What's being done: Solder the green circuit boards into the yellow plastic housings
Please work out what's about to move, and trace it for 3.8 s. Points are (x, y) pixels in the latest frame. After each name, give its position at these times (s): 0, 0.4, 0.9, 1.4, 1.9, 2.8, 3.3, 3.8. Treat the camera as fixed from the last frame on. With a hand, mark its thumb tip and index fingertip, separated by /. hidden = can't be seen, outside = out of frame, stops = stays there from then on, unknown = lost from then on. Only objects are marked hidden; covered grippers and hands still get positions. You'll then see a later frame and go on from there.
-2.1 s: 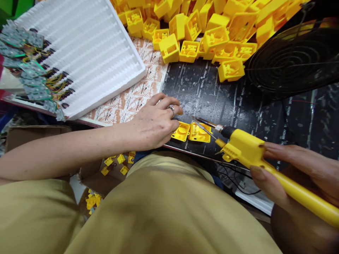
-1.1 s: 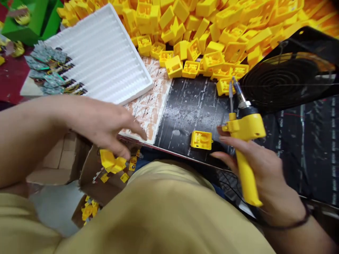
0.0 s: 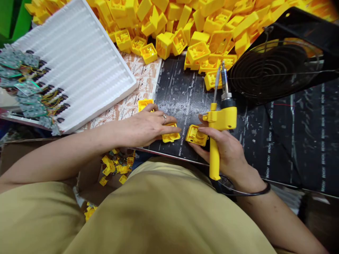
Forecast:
yellow soldering gun: (221, 119) (232, 123) (200, 124) (204, 124) (206, 125) (219, 129) (212, 123) (202, 114)
yellow plastic housing: (197, 135) (198, 140) (191, 145) (194, 146) (198, 147) hidden hidden hidden
yellow plastic housing: (171, 133) (179, 135) (180, 137) (180, 138) (184, 140) (208, 147) (196, 145) (195, 141)
yellow plastic housing: hidden (142, 126) (152, 136) (151, 132) (175, 140) stops
yellow plastic housing: (146, 106) (146, 106) (146, 106) (146, 106) (142, 119) (180, 141) (160, 136) (160, 136)
left hand: (163, 133)/(179, 130) (157, 134)/(154, 111) (150, 125)/(152, 119) (148, 138)/(159, 128) (147, 124)/(153, 112) (178, 150)/(180, 128) (54, 120)/(47, 121) (47, 84)/(51, 89)
right hand: (194, 144)/(201, 129) (194, 154)/(205, 132) (183, 145)/(181, 135) (184, 149)/(184, 136) (187, 150)/(185, 135) (196, 152)/(197, 132) unknown

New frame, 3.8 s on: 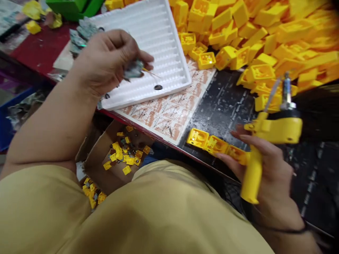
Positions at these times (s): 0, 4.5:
yellow plastic housing: (237, 154) (240, 160)
left hand: (150, 57)/(140, 63) (187, 136)/(191, 137)

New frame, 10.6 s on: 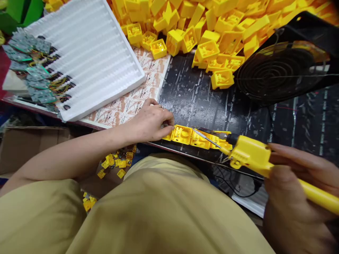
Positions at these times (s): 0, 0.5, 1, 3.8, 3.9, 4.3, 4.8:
yellow soldering gun: (251, 154) (228, 167) (221, 163) hidden (271, 127) (221, 123) (207, 119)
yellow plastic housing: (200, 138) (200, 138) (200, 138) (200, 138) (200, 138) (199, 139) (188, 133)
yellow plastic housing: (182, 134) (182, 134) (182, 134) (182, 134) (182, 134) (145, 147) hidden
yellow plastic housing: (168, 134) (168, 134) (168, 134) (168, 134) (168, 134) (124, 150) hidden
left hand: (169, 126)/(168, 129) (173, 132)/(169, 136) (174, 131)/(167, 134) (176, 107)/(178, 105) (178, 125)/(183, 110) (139, 156)/(147, 141) (49, 66)/(38, 70)
right hand: (263, 161)/(275, 145) (232, 181)/(236, 179) (235, 179)/(237, 178) unknown

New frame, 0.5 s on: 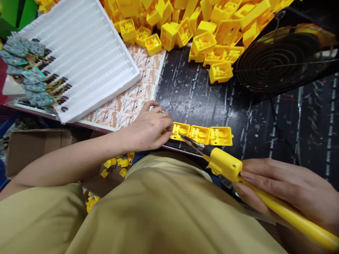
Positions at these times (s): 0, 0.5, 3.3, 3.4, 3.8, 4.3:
yellow soldering gun: (225, 164) (218, 159) hidden (270, 120) (218, 119) (203, 115)
yellow plastic housing: (200, 135) (200, 135) (200, 135) (200, 135) (196, 136) (185, 130)
yellow plastic housing: (181, 131) (181, 131) (181, 131) (181, 131) (141, 146) hidden
yellow plastic housing: (163, 130) (163, 130) (163, 130) (163, 130) (119, 150) hidden
left hand: (170, 130)/(166, 134) (171, 129)/(164, 132) (170, 103)/(172, 102) (173, 122)/(177, 107) (134, 156)/(143, 140) (43, 69)/(34, 74)

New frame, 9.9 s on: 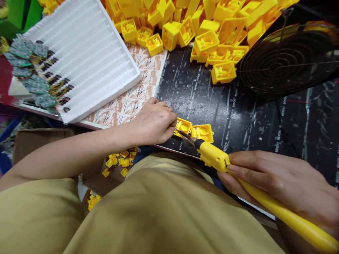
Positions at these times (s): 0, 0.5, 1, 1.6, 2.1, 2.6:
yellow soldering gun: (214, 156) (215, 155) (270, 123) (238, 114) (218, 119) (217, 117)
yellow plastic housing: (202, 133) (202, 133) (202, 133) (203, 133) (185, 137) (181, 135)
yellow plastic housing: (183, 128) (182, 128) (182, 128) (179, 128) (111, 154) hidden
left hand: (171, 125)/(166, 129) (171, 125)/(167, 128) (172, 125)/(168, 126) (175, 124)/(180, 112) (83, 110)/(93, 99) (104, 103)/(106, 105)
right hand: (222, 169)/(226, 174) (227, 171)/(231, 175) (237, 151)/(233, 139) (200, 147)/(209, 130) (192, 139)/(194, 125) (188, 143)/(194, 126)

